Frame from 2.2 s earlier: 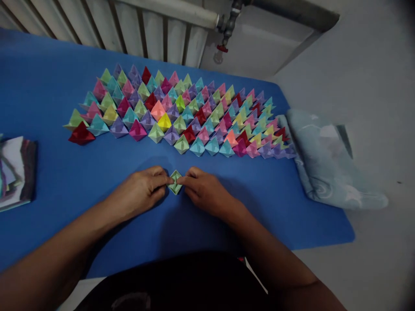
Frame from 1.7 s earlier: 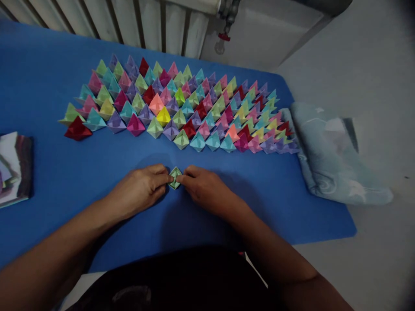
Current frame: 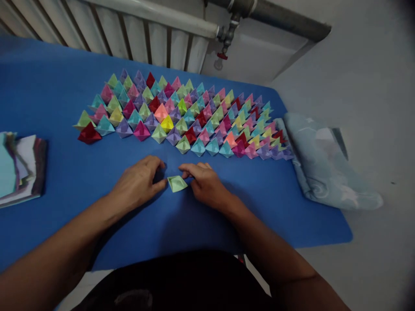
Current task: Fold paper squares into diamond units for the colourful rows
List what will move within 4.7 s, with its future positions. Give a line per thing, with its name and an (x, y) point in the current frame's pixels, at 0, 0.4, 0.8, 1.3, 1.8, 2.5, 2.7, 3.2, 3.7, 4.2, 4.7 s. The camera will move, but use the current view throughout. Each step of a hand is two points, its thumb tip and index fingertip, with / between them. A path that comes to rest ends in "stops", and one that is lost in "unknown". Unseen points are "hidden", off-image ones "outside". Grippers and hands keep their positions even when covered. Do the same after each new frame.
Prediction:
light green origami unit: (177, 183) (175, 188) (174, 186) (174, 187) (174, 187) (127, 157) (109, 139) stops
light blue paper sheet: (6, 168) (6, 168) (6, 168) (6, 168) (6, 168) (6, 168) (6, 168) (6, 168) (6, 168) (6, 168) outside
left hand: (165, 178)/(163, 169) (164, 177)/(161, 174) (171, 184)/(166, 185) (170, 181)/(164, 185) (169, 186)/(168, 179) (126, 169)/(127, 171) (110, 149)/(108, 151) (110, 142)/(109, 141) (106, 154)/(109, 153) outside (12, 197)/(17, 188)
right hand: (196, 181)/(178, 169) (189, 179)/(179, 170) (177, 180)/(177, 181) (177, 179)/(177, 182) (193, 175)/(187, 169) (194, 173)/(192, 173) (193, 171)/(192, 171) (194, 167)/(192, 171) (192, 169)/(189, 173) (190, 172)/(188, 173) (193, 172)/(189, 174)

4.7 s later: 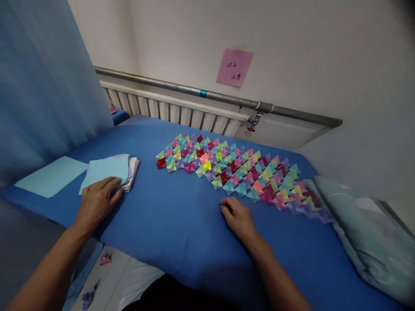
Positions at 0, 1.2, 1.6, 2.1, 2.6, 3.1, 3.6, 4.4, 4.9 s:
light blue paper sheet: (106, 171) (201, 239) (212, 242) (213, 238) (203, 237) (203, 239) (202, 240) (202, 246) (204, 243)
left hand: (120, 187)/(122, 183) (189, 265)/(195, 248) (187, 244)/(195, 230) (204, 255)/(210, 249) (192, 253)/(197, 242) (212, 273)/(212, 252) (210, 287)/(215, 253) (199, 284)/(207, 242) (207, 285)/(211, 261)
right hand: (224, 205)/(220, 206) (221, 266)/(210, 262) (231, 262)/(229, 241) (225, 250)/(220, 241) (224, 265)/(219, 254) (226, 250)/(218, 228) (220, 281)/(219, 245) (218, 292)/(207, 257) (224, 278)/(216, 267)

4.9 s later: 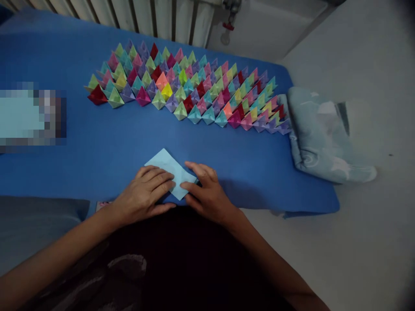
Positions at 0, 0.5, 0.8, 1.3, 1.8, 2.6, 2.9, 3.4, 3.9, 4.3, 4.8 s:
light blue paper sheet: (171, 173) (172, 171) (171, 169) (172, 166) (171, 166) (173, 168) (179, 178) (178, 178) (181, 178) (180, 175) (178, 171)
left hand: (173, 201)/(175, 184) (170, 187)/(176, 185) (174, 184)/(174, 181) (175, 178)/(170, 181) (174, 177)/(164, 179) (165, 178)/(171, 176) (172, 175)/(169, 180) (170, 180)/(177, 180) (173, 193)/(177, 188) (174, 189)/(178, 187) (174, 182)/(171, 182)
right hand: (188, 192)/(182, 187) (196, 183)/(190, 180) (196, 179)/(193, 179) (195, 175)/(195, 179) (195, 173)/(196, 177) (193, 181)/(196, 173) (182, 174)/(179, 154) (186, 176)/(177, 157) (199, 182)/(196, 184) (198, 187)/(191, 187) (198, 181)/(198, 185)

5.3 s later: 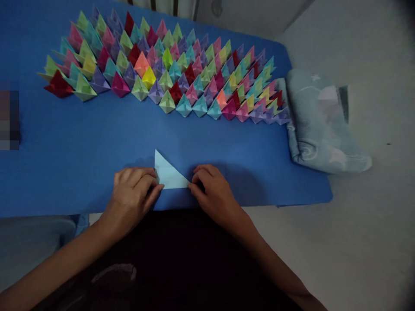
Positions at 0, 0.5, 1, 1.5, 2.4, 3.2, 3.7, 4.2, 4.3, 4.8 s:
light blue paper sheet: (169, 174) (169, 175) (168, 177) (171, 165) (174, 168) (164, 184) (168, 194) (165, 176) (167, 176) (169, 180)
left hand: (160, 184)/(158, 184) (159, 192)/(168, 185) (162, 195)/(166, 186) (159, 169)/(159, 165) (159, 164)/(159, 169) (164, 161)/(152, 168) (173, 170)/(161, 178) (167, 172)/(157, 177) (164, 170)/(160, 172) (157, 173)/(165, 166)
right hand: (193, 182)/(193, 186) (188, 189)/(186, 183) (179, 189)/(178, 181) (182, 181)/(178, 166) (178, 167)/(170, 176) (177, 178)/(166, 181) (167, 185)/(164, 173) (172, 167)/(175, 157) (176, 168)/(174, 160) (182, 173)/(176, 172)

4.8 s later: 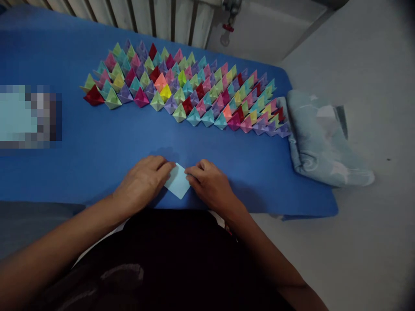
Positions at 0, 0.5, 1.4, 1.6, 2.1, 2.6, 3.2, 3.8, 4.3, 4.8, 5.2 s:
left hand: (167, 173)/(174, 168) (168, 190)/(175, 180) (167, 178)/(164, 179) (168, 177)/(164, 180) (166, 179)/(184, 176) (165, 179)/(181, 178) (170, 188)/(178, 181) (169, 192)/(177, 178) (170, 188)/(175, 180) (169, 181)/(175, 179) (168, 188)/(176, 180)
right hand: (189, 175)/(184, 174) (187, 191)/(183, 178) (190, 176)/(190, 178) (190, 174)/(191, 179) (189, 174)/(192, 178) (192, 174)/(194, 175) (193, 181)/(185, 186) (194, 187)/(178, 189) (195, 187)/(178, 186) (182, 184)/(175, 181) (181, 190)/(176, 178)

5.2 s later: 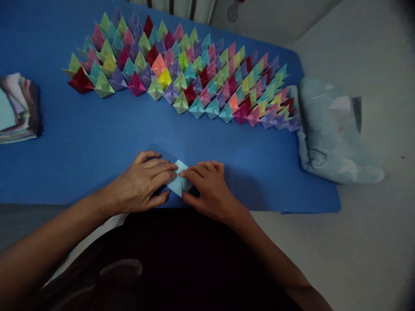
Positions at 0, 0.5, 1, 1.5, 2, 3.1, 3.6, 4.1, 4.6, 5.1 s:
light blue paper sheet: (180, 178) (179, 179) (178, 179) (177, 179) (177, 179) (177, 180) (178, 180) (180, 179) (179, 157) (186, 162)
left hand: (169, 188)/(178, 179) (171, 188)/(175, 180) (169, 183)/(173, 181) (166, 180)/(168, 179) (169, 175)/(164, 177) (169, 174)/(170, 173) (149, 193)/(168, 184) (173, 166)/(184, 164) (177, 165)/(173, 164) (184, 165)/(180, 163)
right hand: (183, 190)/(178, 177) (180, 183)/(176, 180) (181, 181)/(177, 178) (179, 178)/(178, 179) (179, 174)/(181, 177) (178, 168)/(179, 171) (178, 160)/(180, 163) (210, 170)/(208, 168) (207, 169)/(204, 165) (188, 165)/(184, 167)

